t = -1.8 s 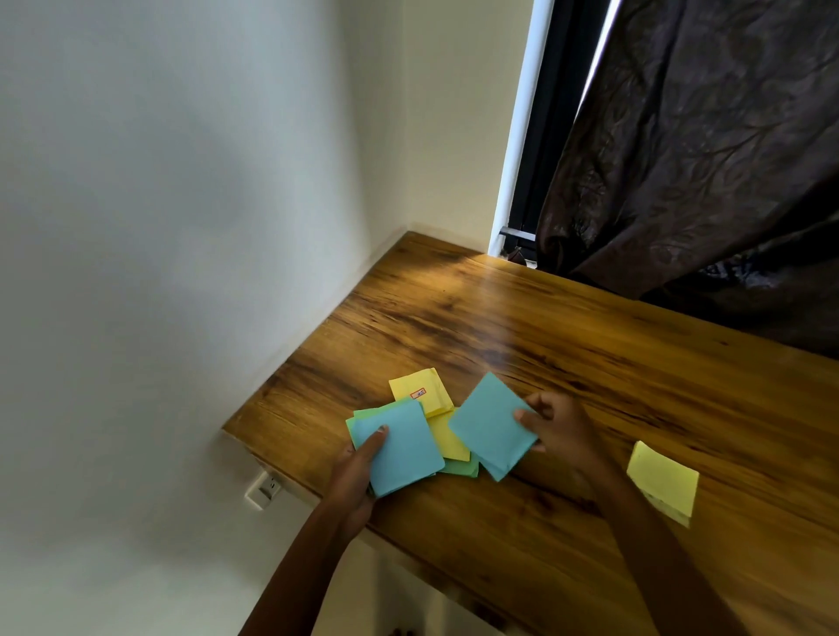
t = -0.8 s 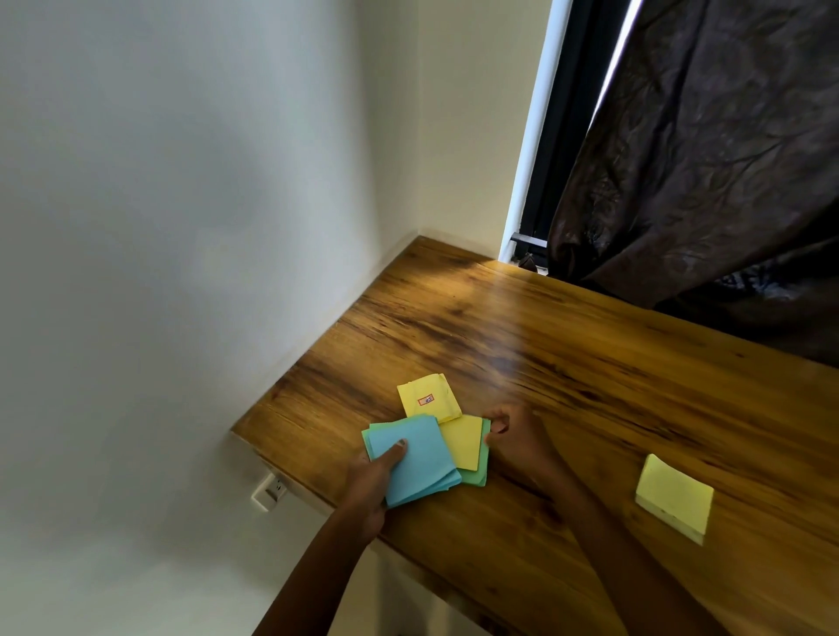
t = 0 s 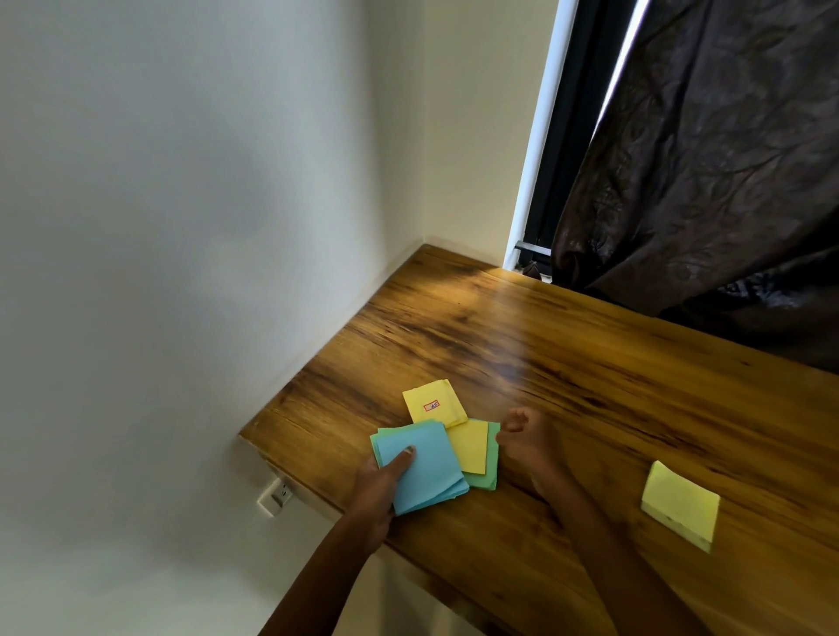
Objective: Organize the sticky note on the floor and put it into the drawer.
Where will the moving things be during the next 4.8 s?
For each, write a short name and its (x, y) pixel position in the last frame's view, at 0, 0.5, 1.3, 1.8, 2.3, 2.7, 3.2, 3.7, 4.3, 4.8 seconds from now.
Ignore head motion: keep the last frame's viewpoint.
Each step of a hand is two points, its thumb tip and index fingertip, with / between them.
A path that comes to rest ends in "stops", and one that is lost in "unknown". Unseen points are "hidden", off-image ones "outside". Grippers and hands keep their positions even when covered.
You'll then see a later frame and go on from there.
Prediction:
stack of blue and green notes: (417, 467) (416, 464) (443, 466) (454, 469) (464, 489) (452, 514) (392, 579) outside outside outside
blue square notes: (422, 466) (423, 463) (452, 499) hidden hidden hidden hidden hidden hidden hidden
green square notes: (485, 464) (484, 441) (438, 452) (449, 464) (462, 482) (451, 506) (399, 573) outside outside (238, 631)
wooden desk drawer: hidden hidden hidden hidden (448, 594) (448, 594) (481, 622) outside outside outside
left hand: (415, 450)/(409, 447) (416, 449)/(409, 446) (399, 419)/(440, 427) (440, 432)/(445, 428) (321, 498)/(327, 478) (295, 502)/(306, 507) (289, 500)/(337, 500) (230, 576)/(284, 584) (138, 615)/(138, 558) outside/(272, 606)
right hand: (496, 437)/(510, 412) (491, 409)/(493, 422) (465, 420)/(472, 424) (454, 446)/(467, 426) (464, 473)/(472, 448) (468, 496)/(479, 468) (450, 558)/(473, 525) (405, 602)/(435, 562) (304, 634)/(336, 604) (297, 609)/(329, 565)

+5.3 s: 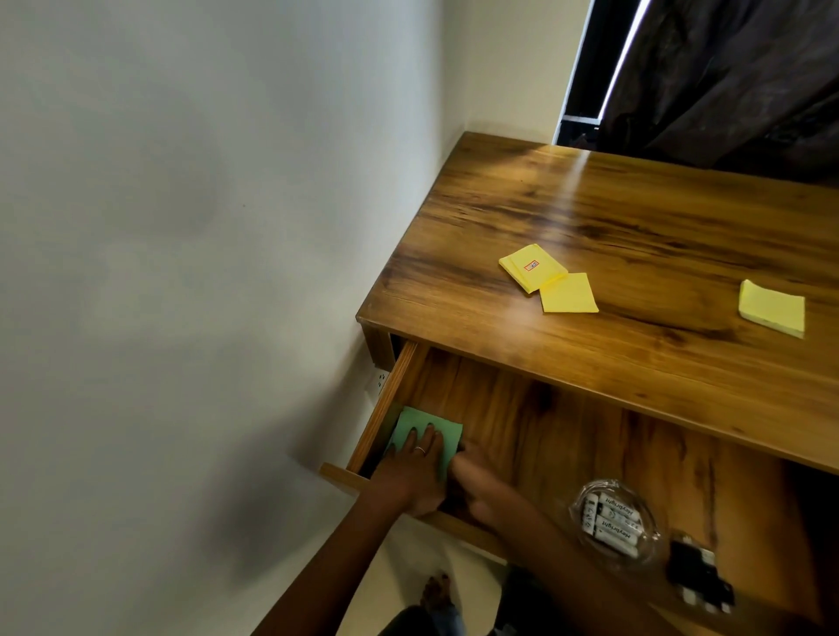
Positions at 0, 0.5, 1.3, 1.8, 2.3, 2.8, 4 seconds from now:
stack of blue and green notes: (425, 443) (426, 442) (444, 439) stops
green square notes: (425, 441) (426, 440) (443, 438) stops
yellow sticky pad with red logo: (532, 268) (532, 268) (532, 268) (532, 268) (529, 266) (523, 261) (503, 331)
thick pale yellow sticky pad: (772, 308) (772, 308) (772, 302) (662, 294) (498, 320) (501, 325) (499, 330)
left hand: (447, 482)/(441, 425) (448, 474)/(443, 425) (626, 352)/(645, 346) (605, 315)/(625, 326) (497, 305)/(494, 308) (475, 291)/(503, 304) (510, 311)/(507, 314)
right hand: (445, 453)/(434, 441) (454, 448)/(446, 431) (754, 321)/(769, 299) (689, 303)/(680, 302) (541, 268)/(552, 249) (515, 272)/(548, 215) (530, 310)/(536, 266)

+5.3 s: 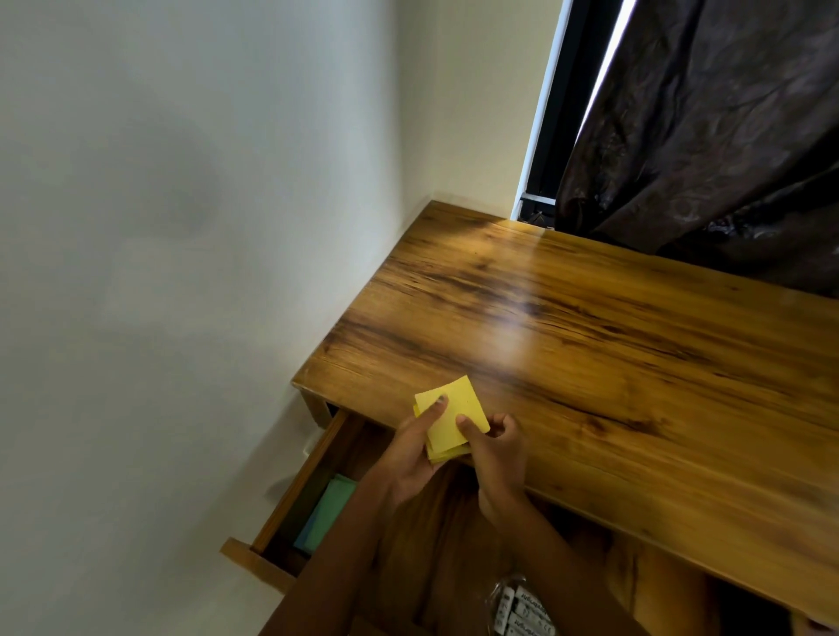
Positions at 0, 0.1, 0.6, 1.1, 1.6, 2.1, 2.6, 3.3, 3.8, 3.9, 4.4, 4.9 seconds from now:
plain yellow sticky pad: (451, 412) (448, 419) (433, 445) (431, 540) (402, 552) (392, 564) (384, 567) (383, 581) (383, 581) (383, 581) (383, 581) hidden
wooden desk drawer: (498, 564) (498, 564) (498, 564) (498, 564) (498, 564) (498, 564) (498, 564) (498, 564) (508, 618) (511, 612) (537, 552) (544, 523)
left hand: (444, 401)/(458, 405) (450, 413)/(456, 409) (438, 429)/(448, 422) (383, 509)/(376, 472) (375, 553)/(382, 477) (377, 502)/(388, 479) (374, 508)/(385, 498) (379, 504)/(387, 475) (403, 635)/(406, 556) (407, 635)/(408, 550) (449, 524)/(440, 451) (463, 470)/(468, 424)
right hand: (462, 412)/(480, 415) (454, 421)/(474, 420) (451, 438)/(459, 407) (446, 546)/(453, 527) (419, 560)/(431, 538) (417, 545)/(440, 523) (420, 577)/(406, 526) (398, 552)/(416, 518) outside/(413, 595) outside/(431, 584) (450, 542)/(507, 486) (489, 507)/(504, 468)

